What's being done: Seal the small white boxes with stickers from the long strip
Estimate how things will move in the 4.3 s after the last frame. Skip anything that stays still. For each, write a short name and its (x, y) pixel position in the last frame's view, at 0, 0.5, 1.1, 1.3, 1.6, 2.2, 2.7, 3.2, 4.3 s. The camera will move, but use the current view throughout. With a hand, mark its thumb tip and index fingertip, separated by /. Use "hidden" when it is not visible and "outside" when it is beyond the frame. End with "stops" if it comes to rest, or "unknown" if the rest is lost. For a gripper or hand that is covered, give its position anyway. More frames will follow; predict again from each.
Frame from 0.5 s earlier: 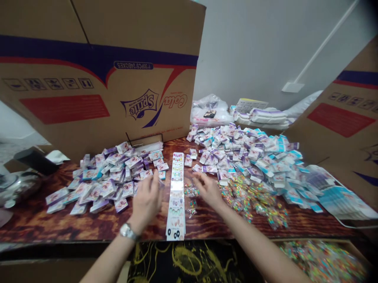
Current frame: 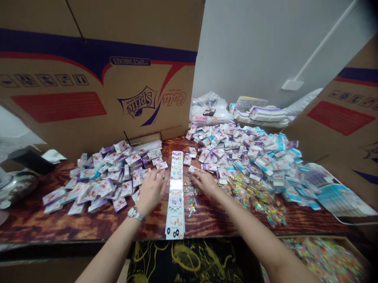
long sticker strip: (176, 195) (176, 196) (173, 200) (176, 195) (173, 195) (190, 189) (208, 192) hidden hidden
small white and purple box: (194, 170) (194, 170) (194, 170) (194, 170) (194, 170) (194, 170) (202, 170) (206, 172) (185, 191)
left hand: (166, 180)/(167, 170) (173, 193)/(175, 186) (169, 189)/(176, 191) (179, 200)/(183, 196) (174, 199)/(180, 194) (190, 193)/(192, 188) (204, 174)/(203, 168) (196, 177)/(202, 170) (180, 199)/(188, 185)
right hand: (192, 178)/(190, 174) (175, 185)/(175, 181) (183, 194)/(175, 190) (184, 190)/(175, 184) (181, 206)/(171, 203) (196, 190)/(195, 194) (209, 193)/(211, 192) (211, 181)/(209, 176) (195, 195)/(187, 193)

